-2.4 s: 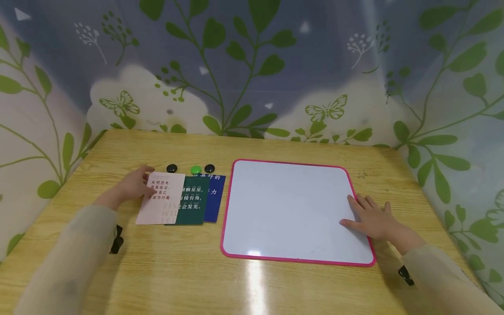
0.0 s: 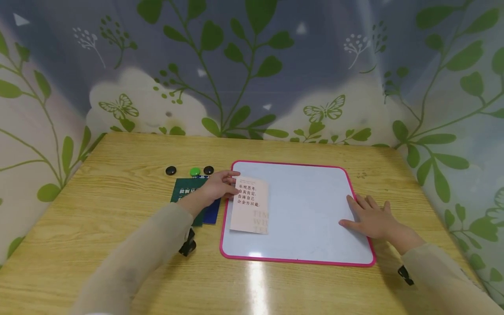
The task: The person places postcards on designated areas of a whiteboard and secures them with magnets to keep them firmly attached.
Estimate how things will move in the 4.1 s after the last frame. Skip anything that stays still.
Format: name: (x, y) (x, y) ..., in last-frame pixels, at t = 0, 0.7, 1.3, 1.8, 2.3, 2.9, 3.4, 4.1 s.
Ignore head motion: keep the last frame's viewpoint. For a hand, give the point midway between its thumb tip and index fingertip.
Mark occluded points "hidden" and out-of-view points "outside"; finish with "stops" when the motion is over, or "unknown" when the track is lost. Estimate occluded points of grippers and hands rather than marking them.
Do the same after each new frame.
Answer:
black round magnet: (171, 171) (171, 171) (171, 171) (171, 171) (171, 171) (171, 170) (169, 170) (192, 164)
left hand: (241, 181) (239, 181) (215, 165) (178, 161) (174, 165) (175, 167) (174, 169) (195, 164)
right hand: (338, 207) (338, 205) (300, 195) (258, 210) unknown

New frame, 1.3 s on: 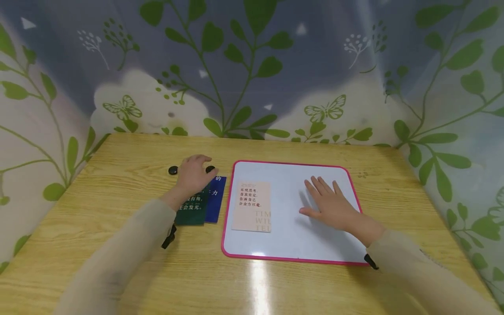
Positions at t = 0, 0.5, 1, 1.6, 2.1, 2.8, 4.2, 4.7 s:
black round magnet: (173, 170) (173, 170) (173, 170) (173, 170) (172, 170) (194, 164) (246, 177) (251, 180)
left hand: (216, 164) (180, 161) (176, 165) (177, 167) (177, 169) (197, 164) (247, 177) (253, 180)
right hand: (301, 194) (260, 210) unknown

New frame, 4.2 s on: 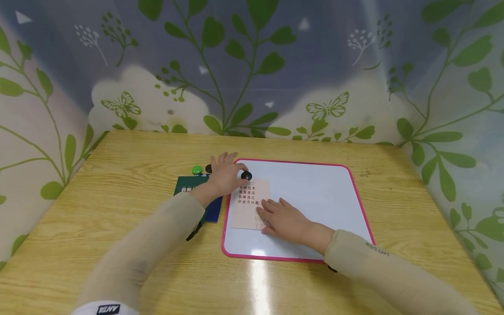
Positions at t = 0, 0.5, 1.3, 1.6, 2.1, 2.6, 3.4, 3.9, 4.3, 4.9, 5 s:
dark green postcard: (186, 186) (186, 186) (186, 186) (186, 186) (186, 186) (186, 186) (188, 201) (188, 200) (189, 199) (192, 193) (197, 193)
left hand: (248, 176) (254, 179) (248, 177) (234, 175) (201, 175) (188, 182) (189, 186) (188, 185) (183, 179) (183, 170) (187, 170)
right hand: (259, 217) (259, 217) (260, 208) (271, 198) (303, 191) (336, 197) (344, 201) (346, 205) (345, 206) unknown

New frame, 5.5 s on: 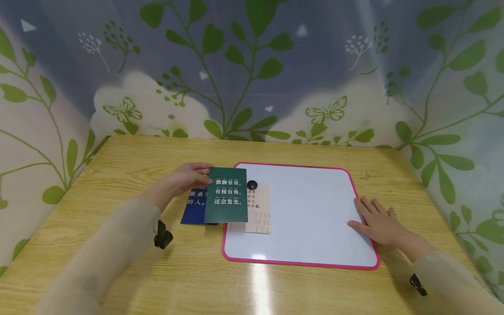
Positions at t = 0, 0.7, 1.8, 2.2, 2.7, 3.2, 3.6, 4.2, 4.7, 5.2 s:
dark green postcard: (227, 194) (266, 197) (291, 207) stops
left hand: (215, 172) (252, 173) (276, 183) (275, 179) (269, 165) (241, 160) (218, 161) (200, 167) (201, 169) (200, 172)

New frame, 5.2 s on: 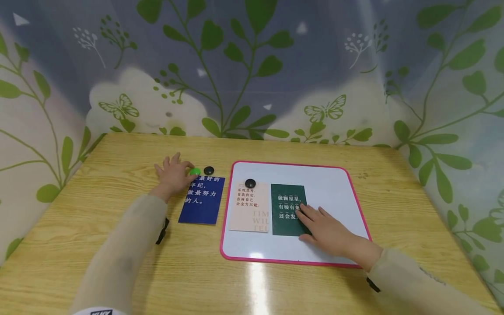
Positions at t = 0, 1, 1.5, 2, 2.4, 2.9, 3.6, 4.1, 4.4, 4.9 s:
green round magnet: (194, 171) (200, 170) (211, 169) (219, 169) (240, 169) (260, 170) (279, 175) (286, 178) (287, 180) (288, 182)
left hand: (198, 170) (203, 169) (214, 169) (222, 169) (240, 170) (260, 170) (278, 174) (285, 178) (287, 179) (288, 181)

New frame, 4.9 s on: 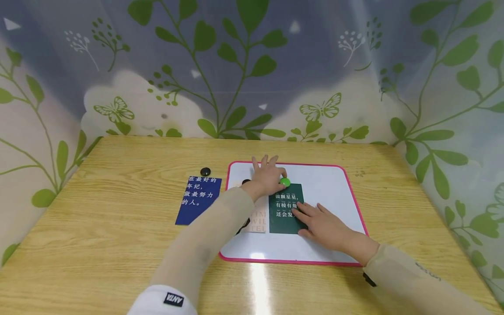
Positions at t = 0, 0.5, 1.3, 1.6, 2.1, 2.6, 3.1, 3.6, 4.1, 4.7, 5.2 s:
blue postcard: (198, 199) (198, 199) (198, 199) (198, 199) (198, 199) (198, 199) (198, 199) (198, 199) (192, 200) (192, 199) (186, 199)
left hand: (285, 181) (284, 183) (271, 173) (257, 168) (230, 167) (206, 170) (197, 179) (199, 183) (200, 183) (198, 181) (186, 178)

